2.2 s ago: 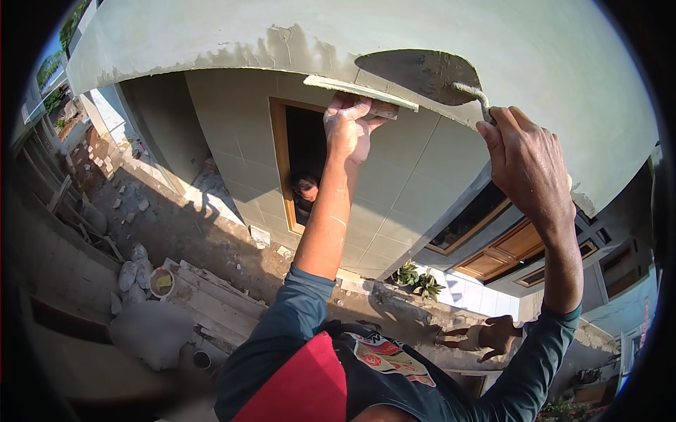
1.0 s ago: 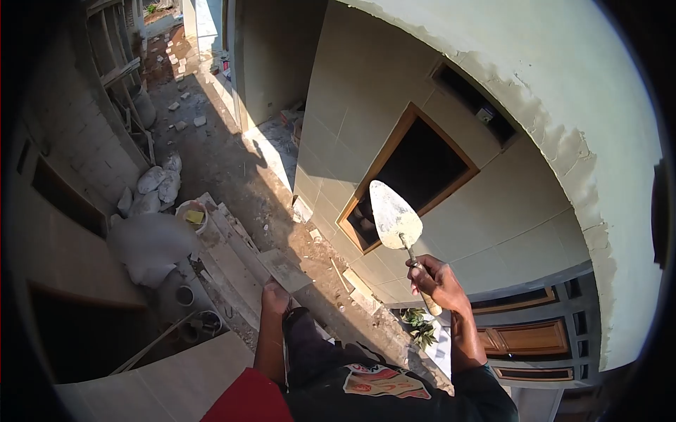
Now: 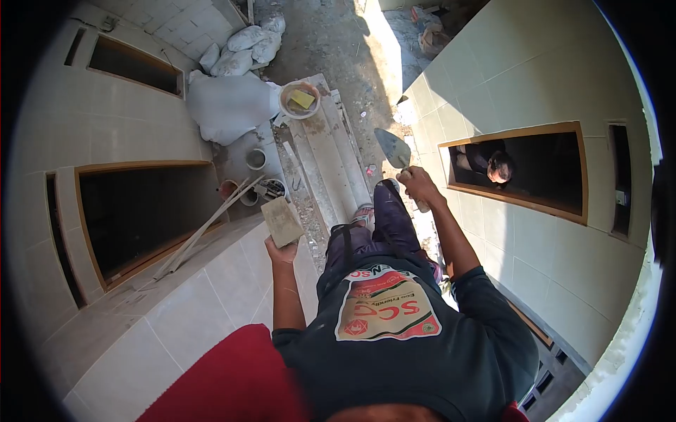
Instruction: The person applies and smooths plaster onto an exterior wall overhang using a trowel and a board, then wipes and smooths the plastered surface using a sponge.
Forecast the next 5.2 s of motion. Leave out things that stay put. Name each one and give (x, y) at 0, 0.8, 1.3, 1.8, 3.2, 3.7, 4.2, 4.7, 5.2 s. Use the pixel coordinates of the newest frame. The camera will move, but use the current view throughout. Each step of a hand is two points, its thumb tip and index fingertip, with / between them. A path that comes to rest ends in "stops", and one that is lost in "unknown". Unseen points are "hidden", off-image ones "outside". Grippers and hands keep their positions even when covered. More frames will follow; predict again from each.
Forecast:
pointed metal trowel: (394, 151) (420, 163) (391, 238) (370, 272) hidden hidden hidden hidden hidden
rectangular wooden plastering board: (282, 222) (312, 83) (400, 77) (414, 121) (364, 144) (312, 104) (292, 120) (295, 103) (343, 99)
yellow sponge float: (301, 99) (301, 99) (301, 99) (301, 99) (301, 99) (301, 99) (301, 99) (301, 99) (342, 115)
white water bucket with wire handle: (300, 100) (300, 100) (300, 100) (300, 100) (300, 100) (300, 100) (300, 100) (300, 100) (341, 90)
left hand: (273, 227)/(279, 214) (301, 77)/(318, 76) (396, 61)/(406, 74) (417, 109)/(420, 124) (360, 127)/(371, 140) (312, 105)/(313, 102) (290, 120)/(292, 118) (292, 107)/(293, 102) (340, 109)/(344, 96)
right hand: (398, 173)/(403, 177) (412, 173)/(413, 178) (378, 230)/(375, 234) (362, 263)/(356, 262) (403, 224)/(398, 224) (417, 228)/(416, 231) (358, 134)/(361, 138) (317, 104)/(319, 108) (350, 117)/(355, 104)

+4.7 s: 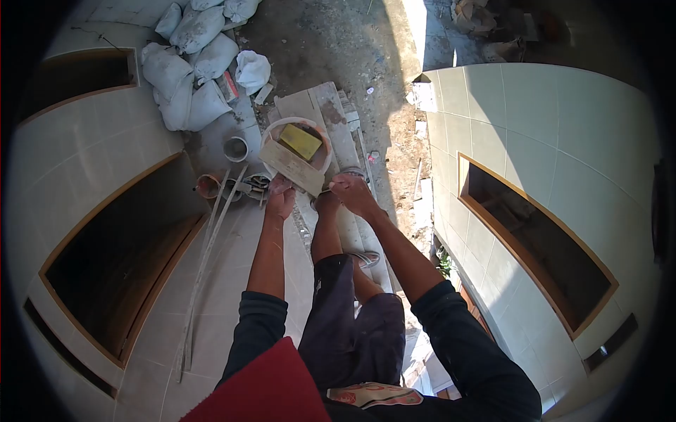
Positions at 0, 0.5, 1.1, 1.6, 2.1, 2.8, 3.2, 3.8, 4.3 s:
rectangular wooden plastering board: (293, 167) (404, 319) (485, 403) (475, 419) outside (499, 411) (489, 396) (491, 406) (496, 408)
yellow sponge float: (300, 141) (371, 209) hidden hidden hidden outside outside outside outside
white water bucket with wire handle: (298, 148) (395, 262) (476, 379) (454, 400) (467, 407) (468, 385) (461, 366) (467, 378) (468, 379)
left hand: (289, 180)/(288, 161) (397, 338)/(408, 313) (480, 409)/(491, 397) (474, 421)/(477, 416) outside (498, 415)/(509, 406) (488, 401)/(499, 389) (488, 411)/(500, 402) (496, 412)/(507, 402)
right hand: (333, 182)/(334, 178) (393, 252)/(405, 227) (471, 344)/(483, 340) (456, 357)/(468, 354) (461, 397)/(463, 388) outside outside outside outside

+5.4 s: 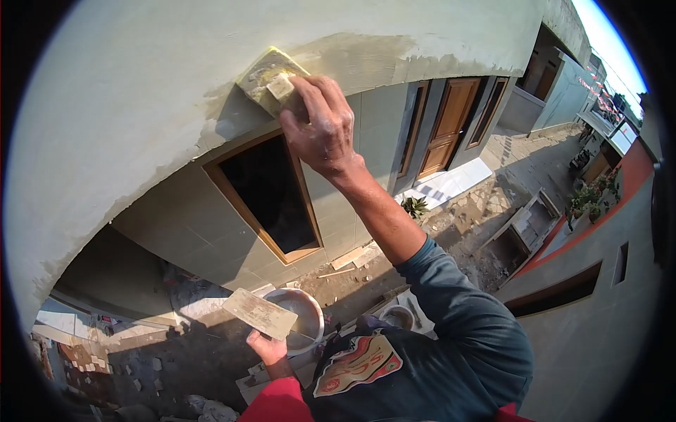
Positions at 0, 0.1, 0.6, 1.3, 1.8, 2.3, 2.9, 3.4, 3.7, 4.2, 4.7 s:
rectangular wooden plastering board: (260, 314) (257, 318) (257, 317) (279, 298) (301, 284) (302, 292) (306, 292) (367, 249) (408, 216) (418, 194) (410, 203)
yellow sponge float: (276, 87) (407, 58) (158, 216) (445, 336) (452, 358) (464, 380) (519, 149) (473, 64) (457, 166) (493, 128) (520, 98)
white water bucket with wire handle: (290, 321) (288, 324) (288, 326) (318, 311) (341, 295) (330, 307) (333, 308) (398, 261) (437, 220) (443, 215) (437, 216)
left hand: (254, 321)/(255, 304) (253, 325)/(254, 307) (252, 325)/(256, 308) (276, 300)/(283, 286) (297, 287)/(305, 278) (299, 293)/(307, 284) (302, 294)/(307, 283) (364, 247)/(365, 235) (400, 225)/(406, 210) (412, 198)/(417, 185) (407, 206)/(407, 191)
right hand: (293, 104)/(295, 77) (411, 63)/(423, 46) (178, 235)/(172, 203) (446, 332)/(449, 331) (453, 360)/(455, 362) (469, 377)/(469, 379) (524, 149)/(524, 145) (476, 74)/(481, 64) (464, 163)/(456, 156) (409, 223)/(408, 216) (525, 97)/(524, 94)

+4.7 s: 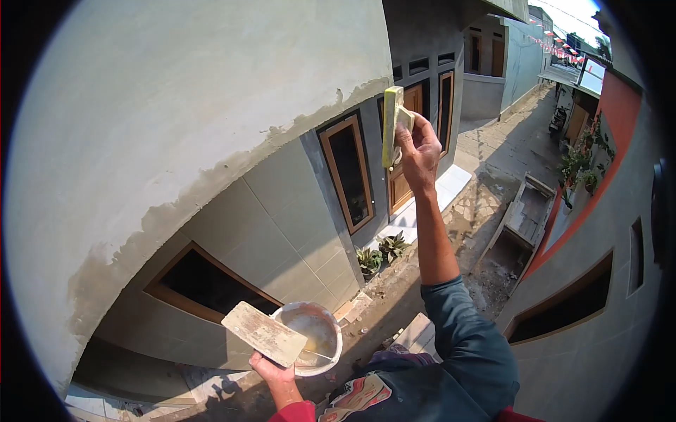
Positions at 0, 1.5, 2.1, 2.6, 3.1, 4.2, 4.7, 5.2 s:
rectangular wooden plastering board: (264, 333) (282, 344) (283, 346) (277, 355) (276, 362) (267, 349) (270, 344) (269, 342)
yellow sponge float: (394, 127) (345, 100) (216, 166) (317, 129) (338, 123) (334, 111) (318, 113) (199, 227)
white water bucket with wire handle: (307, 338) (323, 350) (319, 348) (319, 355) (315, 359) (299, 353) stops
left hand: (258, 340)/(261, 319) (275, 347)/(280, 332) (274, 347)/(278, 333) (268, 359)/(273, 343) (268, 367)/(272, 351) (259, 352)/(262, 337) stops
right hand: (399, 122)/(404, 113) (351, 109)/(359, 90) (241, 183)/(242, 148) (320, 126)/(327, 114) (340, 120)/(345, 108) (338, 111)/(347, 101) (320, 116)/(328, 95) (214, 233)/(205, 206)

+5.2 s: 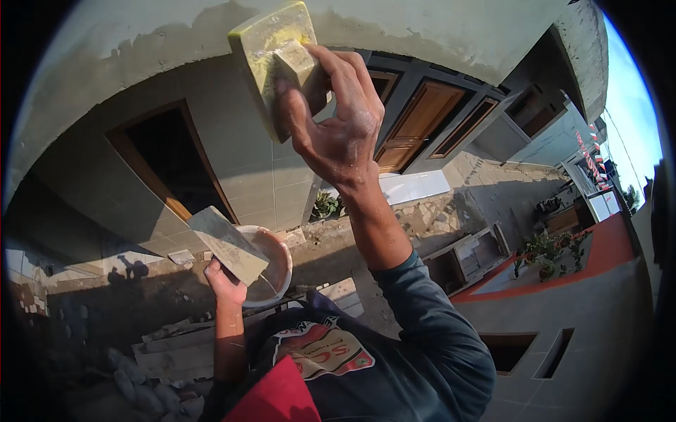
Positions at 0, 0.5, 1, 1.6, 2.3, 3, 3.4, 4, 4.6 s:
rectangular wooden plastering board: (227, 245) (245, 232) (245, 231) (231, 242) (217, 257) (219, 263) (222, 264) (212, 279) (204, 286)
yellow sponge float: (281, 65) (321, 133) (341, 171) (473, 68) (504, 91) (458, 64) (333, 29) (473, 76) (152, 62)
white water bucket with wire handle: (258, 266) (257, 265) (284, 263) (259, 272) (249, 276) (252, 283) (245, 290) (241, 298) (235, 300)
left hand: (218, 252)/(225, 233) (224, 238)/(243, 221) (226, 236)/(246, 218) (217, 244)/(230, 228) (205, 259)/(213, 243) (205, 264)/(213, 247) (210, 267)/(216, 249) (197, 283)/(205, 262) (194, 292)/(201, 276)
right hand: (294, 84)/(312, 48) (253, 242)/(243, 238) (346, 178)/(356, 160) (481, 67)/(484, 64) (508, 91)/(518, 86) (462, 68)/(476, 60) (344, 30)/(356, 20) (477, 77)/(487, 74) (168, 86)/(172, 52)

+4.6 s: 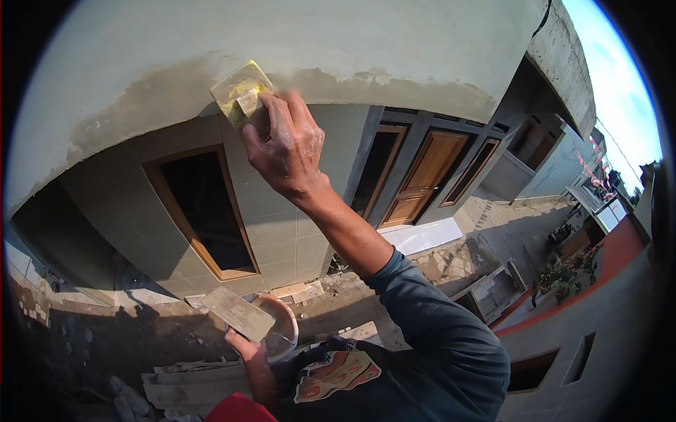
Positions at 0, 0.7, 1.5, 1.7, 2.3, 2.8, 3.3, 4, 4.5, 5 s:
rectangular wooden plastering board: (239, 313) (234, 312) (222, 305) (221, 304) (292, 273) (296, 267) (289, 273) (291, 275) (282, 276) (269, 287)
yellow sponge float: (246, 98) (297, 105) (357, 135) (451, 146) (486, 71) (463, 95) (481, 129) (449, 96) (454, 127) (466, 132)
white water bucket with wire handle: (268, 328) (270, 330) (269, 321) (267, 318) (330, 296) (332, 290) (327, 293) (325, 294) (312, 292) (296, 305)
left hand: (228, 319)/(236, 304) (221, 316)/(233, 298) (217, 305)/(227, 292) (221, 306)/(229, 296) (297, 273)/(291, 269) (292, 268)/(297, 264) (278, 267)/(292, 261) (281, 266)/(291, 257) (268, 271)/(279, 261) (253, 290)/(263, 277)
right hand: (256, 120)/(265, 94) (306, 130)/(321, 102) (371, 136)/(370, 125) (461, 150)/(463, 143) (498, 71)/(494, 63) (467, 95)/(470, 86) (478, 134)/(491, 134) (445, 112)/(459, 101) (457, 126)/(457, 124) (466, 132)/(472, 129)

